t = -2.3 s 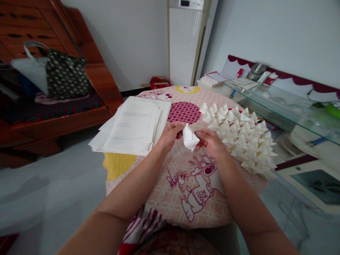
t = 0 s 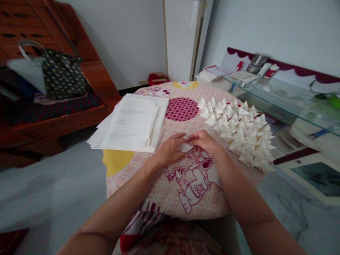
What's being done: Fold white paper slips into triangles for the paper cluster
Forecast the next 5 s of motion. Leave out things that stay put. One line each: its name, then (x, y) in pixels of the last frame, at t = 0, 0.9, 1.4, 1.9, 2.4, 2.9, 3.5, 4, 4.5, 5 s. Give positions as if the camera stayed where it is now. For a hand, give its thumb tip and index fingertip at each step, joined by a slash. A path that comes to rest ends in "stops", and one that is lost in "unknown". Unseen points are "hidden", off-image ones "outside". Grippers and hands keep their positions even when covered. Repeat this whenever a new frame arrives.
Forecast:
folded white paper slip: (186, 147) (185, 145) (184, 147) (186, 146) (186, 146) (186, 146) (186, 146) (184, 148) (185, 148) (191, 127)
left hand: (186, 154)/(189, 141) (180, 158)/(187, 150) (180, 163)/(186, 155) (183, 157)/(189, 154) (182, 159)/(190, 152) (183, 160)/(190, 154) (182, 160)/(190, 156) (182, 166)/(187, 167) (179, 148)/(180, 142) (191, 134)/(193, 129)
right hand: (188, 145)/(187, 142) (190, 148)/(183, 139) (190, 147)/(185, 140) (190, 146)/(187, 140) (194, 148)/(189, 142) (193, 150)/(193, 149) (189, 140)/(186, 139) (186, 142)/(183, 141) (186, 141)/(182, 139) (192, 123)/(191, 130)

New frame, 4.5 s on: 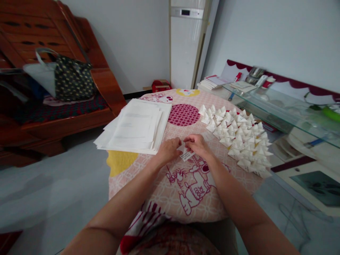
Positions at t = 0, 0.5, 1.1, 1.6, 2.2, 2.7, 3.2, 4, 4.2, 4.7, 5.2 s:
folded white paper slip: (186, 152) (192, 132) (188, 137) (187, 149) stops
left hand: (180, 151)/(181, 146) (192, 139)/(195, 134) (185, 133)/(183, 133) (183, 145)/(184, 144) (182, 148)/(184, 143) (182, 148)/(185, 142) (184, 147)/(186, 146) (183, 150)/(188, 149) (183, 150)/(187, 149) (180, 149)/(184, 149) (184, 152)/(185, 154)
right hand: (187, 145)/(183, 143) (194, 128)/(193, 135) (192, 134)/(191, 135) (192, 143)/(190, 143) (189, 146)/(188, 145) (193, 147)/(190, 147) (196, 149)/(193, 149) (198, 149)/(195, 151) stops

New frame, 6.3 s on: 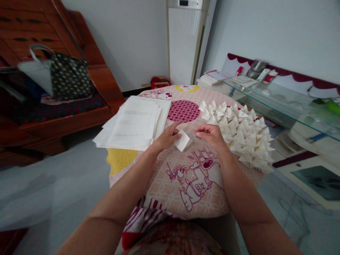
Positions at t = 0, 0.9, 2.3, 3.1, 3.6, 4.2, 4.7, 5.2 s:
folded white paper slip: (183, 140) (188, 141) (190, 145) stops
left hand: (181, 136)/(184, 122) (185, 133)/(195, 129) (188, 141)/(184, 143) (188, 141)/(184, 141) (185, 142)/(184, 141) (178, 142)/(181, 141) (178, 139)/(180, 139) (182, 143)/(181, 140)
right hand: (195, 134)/(194, 133) (193, 139)/(191, 141) (193, 144)/(197, 145) (195, 146)/(198, 145) (191, 143)/(190, 142) (188, 143)/(190, 143) stops

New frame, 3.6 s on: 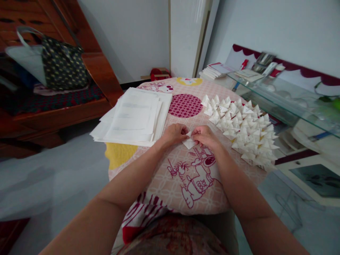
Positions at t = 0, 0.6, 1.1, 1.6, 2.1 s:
left hand: (186, 137)/(185, 136) (179, 138)/(182, 136) (179, 134)/(181, 135) (183, 138)/(182, 136) (178, 139)/(182, 136)

